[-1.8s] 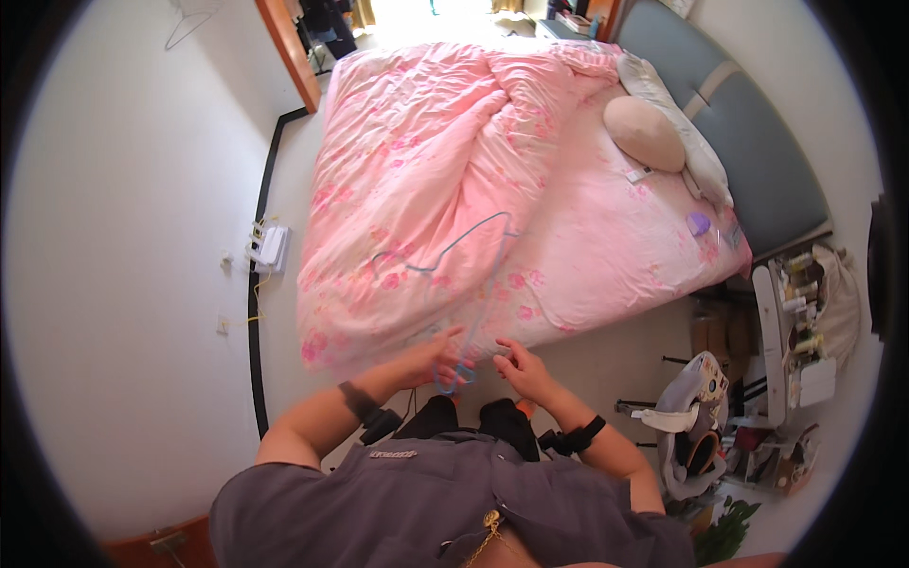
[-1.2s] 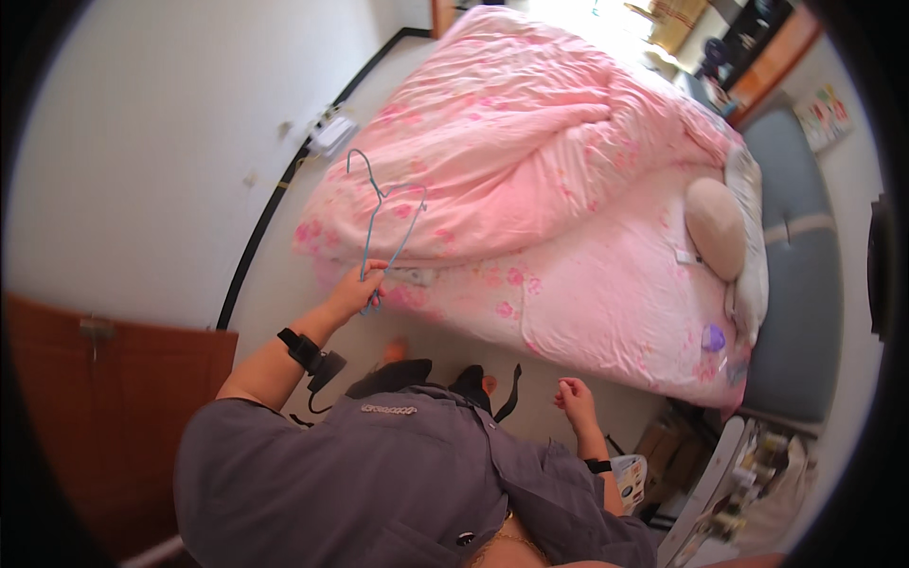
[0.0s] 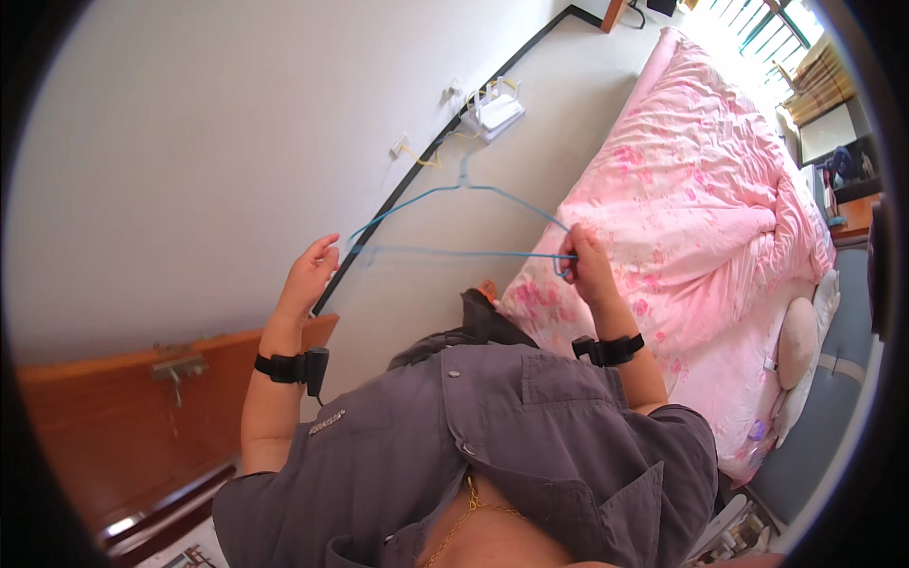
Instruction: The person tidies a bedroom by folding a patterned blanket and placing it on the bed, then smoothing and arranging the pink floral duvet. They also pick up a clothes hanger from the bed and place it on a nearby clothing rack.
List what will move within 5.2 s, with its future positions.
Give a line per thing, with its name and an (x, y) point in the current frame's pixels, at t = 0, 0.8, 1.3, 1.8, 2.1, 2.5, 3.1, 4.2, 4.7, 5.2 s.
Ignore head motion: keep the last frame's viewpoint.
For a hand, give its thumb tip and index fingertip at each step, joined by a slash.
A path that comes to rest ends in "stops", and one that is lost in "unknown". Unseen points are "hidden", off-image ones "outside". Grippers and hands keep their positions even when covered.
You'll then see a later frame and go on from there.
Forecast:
blue wire clothes hanger: (463, 223) (655, 78) outside outside outside outside hidden hidden hidden hidden
left hand: (333, 245)/(341, 239) (470, 4)/(476, 11) outside outside outside outside outside outside outside outside
right hand: (580, 226)/(571, 249) (714, 106)/(697, 117) (720, 18)/(710, 23) outside outside outside unknown

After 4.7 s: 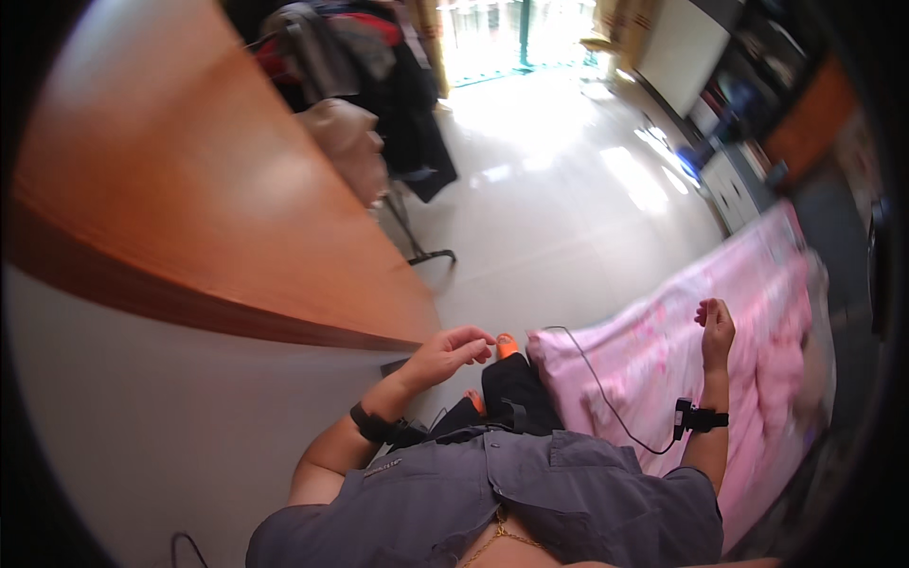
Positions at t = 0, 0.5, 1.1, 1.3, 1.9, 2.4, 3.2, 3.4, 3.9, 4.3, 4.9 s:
left hand: (481, 347)/(491, 347) (603, 439)/(602, 444) (702, 536)/(690, 539) (697, 559)/(687, 561) outside unknown
right hand: (713, 299)/(702, 307) outside/(675, 566) outside unknown

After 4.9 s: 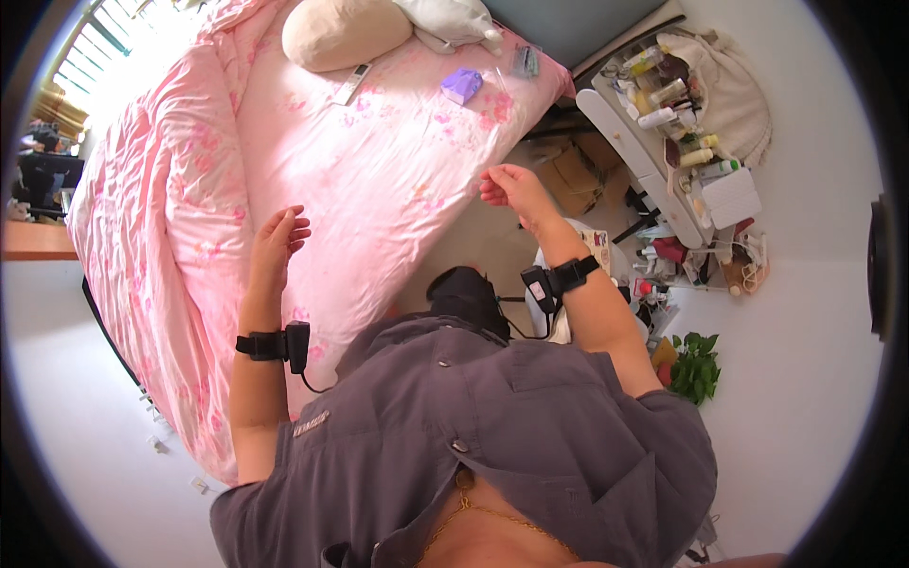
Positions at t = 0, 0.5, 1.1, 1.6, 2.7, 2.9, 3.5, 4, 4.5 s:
purple tissue pack: (460, 85) (460, 85) (460, 85) (460, 85) (460, 87) (453, 101) (530, 48) (539, 46) (539, 46)
left hand: (289, 214)/(301, 211) (371, 148)/(375, 153) (435, 101)/(436, 111) (437, 92)/(437, 102) (450, 95)/(448, 105) (449, 103)/(446, 113) (442, 100)/(441, 107) (440, 108)/(438, 117) (439, 123)/(435, 129)
right hand: (492, 169)/(483, 179) (518, 96)/(525, 101) (522, 90)/(524, 96) (539, 75)/(539, 86) (461, 90)/(452, 80) (457, 96)/(451, 95) (540, 50)/(538, 46) (462, 37)/(464, 48) (492, 26)/(497, 19)

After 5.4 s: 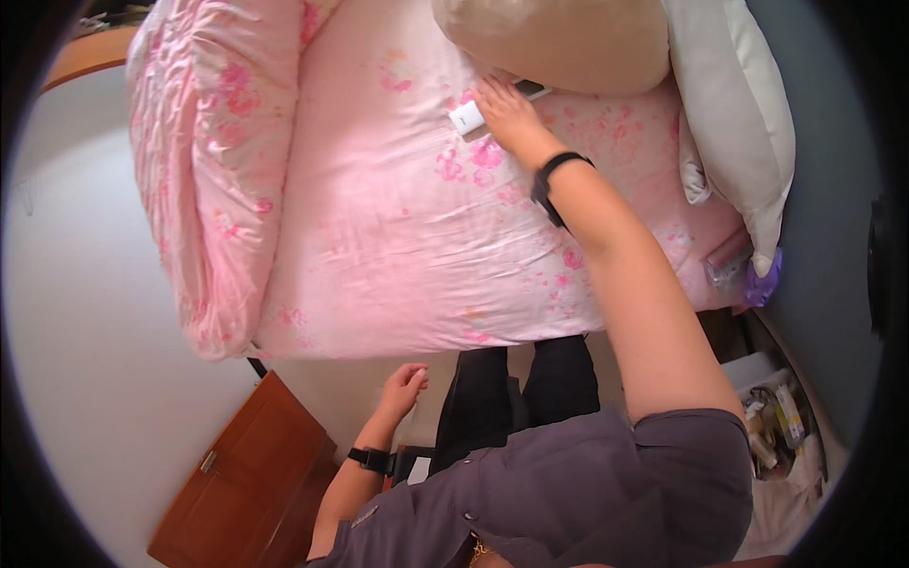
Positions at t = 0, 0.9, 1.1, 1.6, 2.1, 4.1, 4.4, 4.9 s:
white remote control: (494, 108) (703, 240) stops
round beige cushion: (554, 35) outside outside (549, 246) (803, 188) (768, 104) stops
pink floral duvet: (213, 149) (213, 149) (213, 149) (213, 149) (213, 149) (233, 225) (193, 241) (181, 271)
left hand: (420, 370)/(425, 367) (423, 346)/(426, 342) (414, 352)/(418, 348) (415, 326)/(450, 299) (749, 250)/(729, 175) (269, 266)/(281, 258) (200, 303)/(202, 296) (238, 408)/(249, 398)
right hand: (493, 110)/(481, 91) (615, 63)/(623, 77) (603, 20)/(594, 28) (604, 509)/(564, 458) (761, 453)/(791, 418) (450, 410)/(457, 396) (347, 343)/(355, 327) (210, 218)/(225, 199)

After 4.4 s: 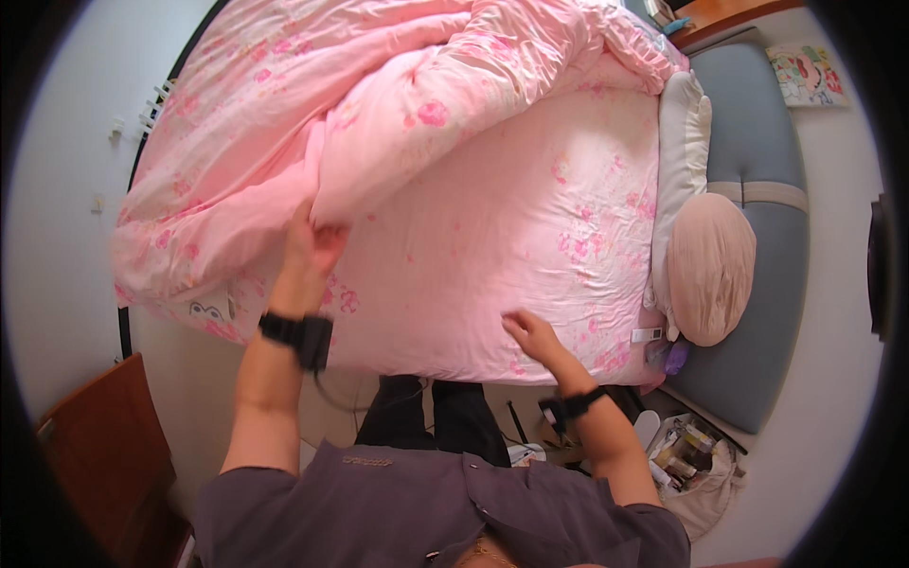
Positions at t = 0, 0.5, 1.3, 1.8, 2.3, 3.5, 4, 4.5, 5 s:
pink floral duvet: (334, 128) (341, 140) (427, 174) (584, 275) (514, 261) (313, 207) (240, 205) (264, 221) (228, 177)
left hand: (313, 196)/(324, 191) (280, 377)/(296, 368) (470, 319)/(479, 278) (587, 420)/(607, 405) (508, 369)/(510, 353) (179, 426)/(179, 419) (121, 422)/(124, 416) (69, 379)/(72, 375) (47, 301)/(52, 297)
right hand: (506, 326)/(507, 316) (489, 146)/(486, 144) (520, 338)/(526, 316) (683, 360)/(685, 348) (622, 381)/(626, 378) (327, 318)/(337, 313) (167, 303)/(184, 311) (173, 229)/(171, 228) (154, 253)/(165, 253)

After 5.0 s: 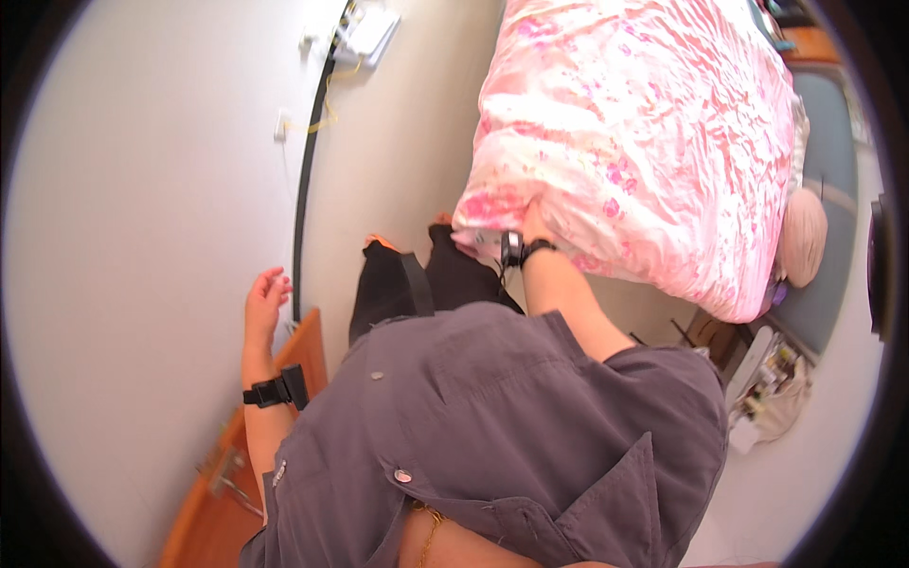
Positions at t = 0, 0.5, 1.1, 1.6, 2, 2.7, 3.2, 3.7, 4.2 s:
pink floral duvet: (639, 135) (639, 124) (674, 105) (657, 101) (616, 82) (622, 57) (617, 18) (632, 14) (652, 49)
left hand: (280, 280)/(283, 270) (331, 57)/(337, 61) (482, 20)/(470, 33) outside outside outside outside outside outside
right hand: (547, 190)/(530, 189) (522, 213)/(516, 213) (579, 209)/(565, 199) (646, 326)/(629, 318) (527, 329)/(512, 325) (437, 309)/(430, 312) (500, 127)/(486, 137) (536, 53)/(524, 67) (480, 63)/(473, 77)

